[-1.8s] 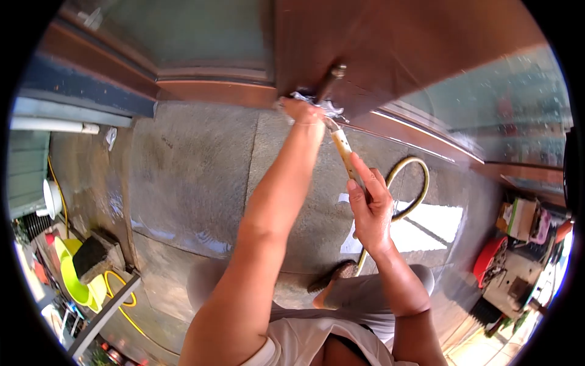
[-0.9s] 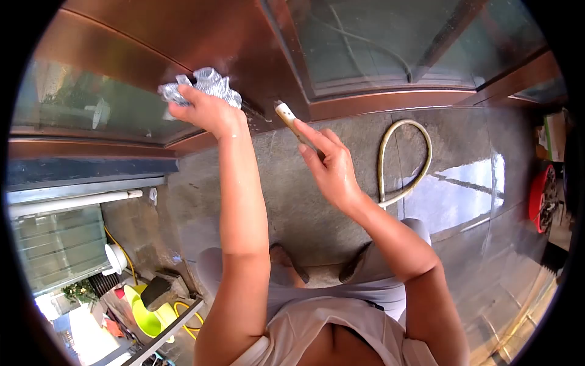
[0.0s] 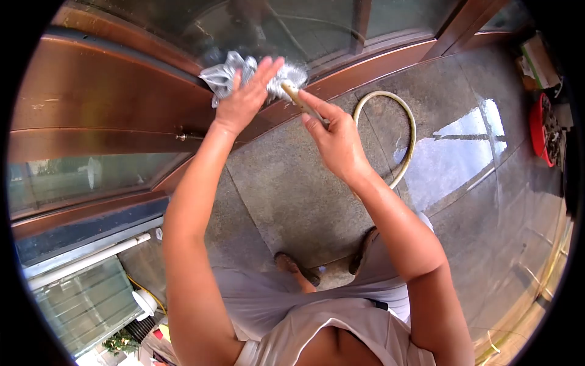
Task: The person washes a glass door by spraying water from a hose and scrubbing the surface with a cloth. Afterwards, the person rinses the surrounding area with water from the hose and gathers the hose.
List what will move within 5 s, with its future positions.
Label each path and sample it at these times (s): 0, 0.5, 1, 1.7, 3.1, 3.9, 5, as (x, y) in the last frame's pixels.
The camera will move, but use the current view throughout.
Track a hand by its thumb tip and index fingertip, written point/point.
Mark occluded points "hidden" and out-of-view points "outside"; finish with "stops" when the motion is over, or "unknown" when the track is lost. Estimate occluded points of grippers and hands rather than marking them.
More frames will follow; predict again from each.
white water hose: (304, 106) (314, 94) (383, 42) (408, 46) (391, 64) (360, 77) (331, 163)
grey striped cleaning cloth: (249, 77) (253, 80) hidden outside (320, 81) (273, 111) (389, 111)
left hand: (258, 92)/(269, 73) (258, 93)/(267, 79) outside outside (315, 92)/(332, 82) (272, 121)/(273, 118) (324, 118)/(335, 124)
right hand: (306, 119)/(305, 95) (314, 106)/(314, 83) (382, 56)/(387, 35) (405, 57)/(411, 37) (393, 73)/(392, 58) (361, 83)/(360, 68) (356, 93)/(353, 88)

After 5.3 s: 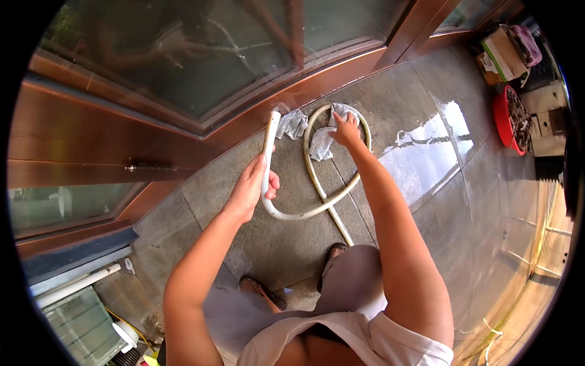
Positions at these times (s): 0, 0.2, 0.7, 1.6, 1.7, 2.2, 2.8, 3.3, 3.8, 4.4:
white water hose: (266, 188) (265, 189) (268, 181) (294, 138) (286, 138) (266, 143) (264, 163) (254, 167) (221, 201) (212, 230)
grey striped cleaning cloth: (329, 133) (328, 136) (296, 120) (300, 81) (340, 64) (298, 86) (288, 108) (344, 41) (258, 51) (215, 119)
left hand: (262, 156)/(273, 150) (260, 163)/(273, 159) (263, 161)/(276, 158) (288, 143)/(298, 139) (281, 141)/(292, 137) (261, 116)/(271, 111) (258, 146)/(266, 141) (247, 148)/(257, 143) (205, 165)/(190, 137) (194, 200)/(184, 180)
right hand: (328, 135)/(333, 113) (327, 140)/(331, 126) (285, 143)/(285, 128) (283, 92)/(303, 74) (329, 62)/(352, 58) (264, 96)/(290, 75) (296, 103)/(291, 110) (335, 38)/(357, 44) (252, 76)/(243, 52) (230, 131)/(215, 134)

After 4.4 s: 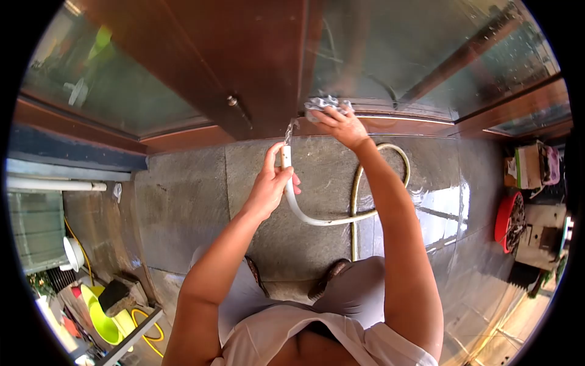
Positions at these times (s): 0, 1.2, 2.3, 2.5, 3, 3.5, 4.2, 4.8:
white water hose: (293, 203) (277, 219) (201, 217) (210, 220) (217, 209) (239, 222) (298, 227) (417, 236)
grey striped cleaning cloth: (327, 109) outside (176, 118) (156, 90) (167, 72) (256, 27) (420, 10) (421, 65)
left hand: (292, 168)/(285, 145) (268, 166)/(259, 142) (170, 165)/(156, 150) (188, 166)/(174, 144) (198, 154)/(188, 133) (241, 163)/(236, 136) (294, 186)/(299, 160) (430, 163)/(431, 116)
right hand: (329, 125)/(315, 119) (209, 32)/(174, 18) (189, 131)/(173, 129) (173, 107)/(154, 106) (179, 90)/(165, 90) unknown

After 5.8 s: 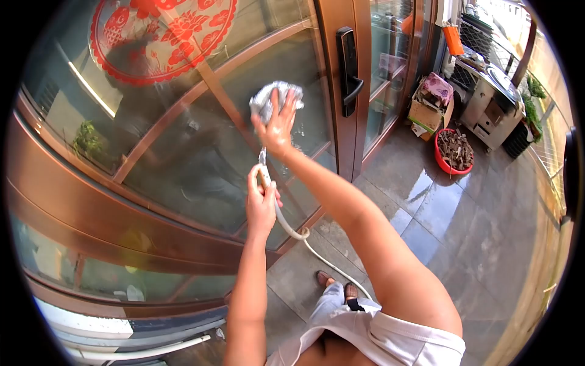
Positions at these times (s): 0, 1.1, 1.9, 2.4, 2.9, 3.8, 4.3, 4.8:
white water hose: (284, 224) (260, 218) (358, 205) (400, 164) (408, 113) (410, 94) (409, 95) (413, 81)
grey striped cleaning cloth: (276, 101) (185, 95) (318, 148) (386, 127) (379, 35) (390, 75) (396, 45) (381, 38)
left hand: (273, 184)/(261, 166) (231, 179)/(217, 167) (344, 174)/(332, 162) (401, 137)/(395, 126) (398, 94)/(390, 88) (400, 82)/(392, 78) (398, 84)/(390, 79) (400, 68)/(391, 61)
right hand: (252, 118)/(274, 90) (201, 118)/(175, 118) (322, 158)/(311, 155) (384, 131)/(382, 123) (373, 42)/(380, 32) (389, 66)/(393, 72) (394, 43)/(397, 43) (375, 45)/(377, 33)

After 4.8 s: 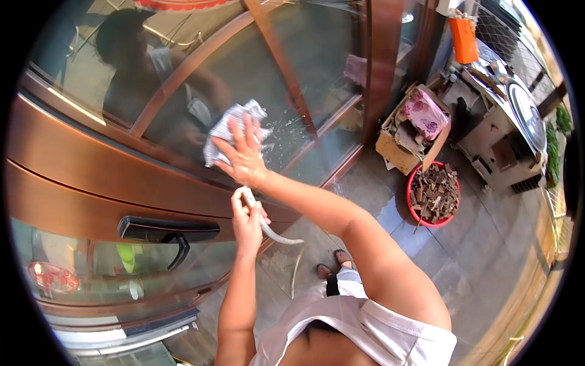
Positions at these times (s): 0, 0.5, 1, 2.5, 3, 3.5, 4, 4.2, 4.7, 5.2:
white water hose: (272, 234) (271, 244) (302, 212) (346, 160) (348, 160) (354, 157) (360, 149) (354, 155) (356, 159) (359, 160)
grey striped cleaning cloth: (235, 133) (322, 80) (341, 85) (371, 62) (358, 116) (371, 109) (358, 128) (362, 123) (365, 120) (372, 96)
left hand: (258, 203)/(246, 188) (260, 211)/(251, 195) (295, 180)/(288, 166) (339, 137)/(332, 126) (343, 142)/(337, 134) (350, 141)/(346, 134) (357, 133)/(353, 127) (351, 137)/(347, 132) (352, 144)/(347, 139) (356, 146)/(351, 140)
right hand: (219, 160)/(216, 136) (308, 70)/(330, 65) (333, 80)/(348, 79) (363, 59)/(376, 56) (360, 110)/(366, 111) (377, 102)/(375, 104) (366, 119)/(356, 123) (369, 118)/(364, 120) (377, 115)/(368, 114) (373, 94)/(373, 90)

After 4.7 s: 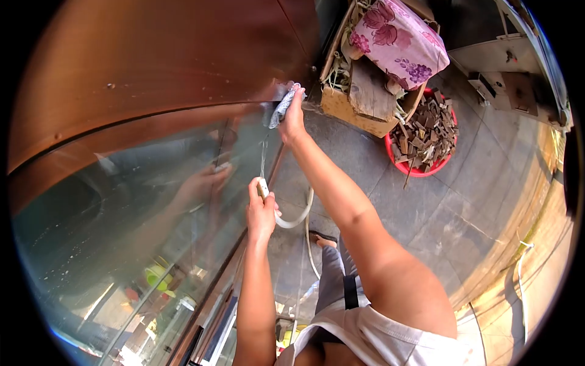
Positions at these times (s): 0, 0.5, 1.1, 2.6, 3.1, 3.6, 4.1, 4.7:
white water hose: (287, 224) (293, 225) (302, 218) (299, 237) (305, 251) (317, 199) (323, 181) (320, 162)
grey striped cleaning cloth: (284, 104) (265, 111) (294, 81) (255, 40) (260, 129) (282, 126) (300, 103) (305, 100)
left hand: (271, 195)/(261, 180) (279, 197)/(268, 181) (288, 192)/(278, 177) (283, 210)/(273, 195) (289, 231)/(279, 219) (301, 181)/(292, 171) (311, 163)/(303, 155) (306, 141)/(296, 132)
right hand: (303, 88)/(286, 82) (261, 110)/(264, 80) (301, 64)/(294, 59) outside (257, 120)/(273, 100) (285, 116)/(291, 107) (310, 97)/(309, 91) (304, 90)/(309, 81)

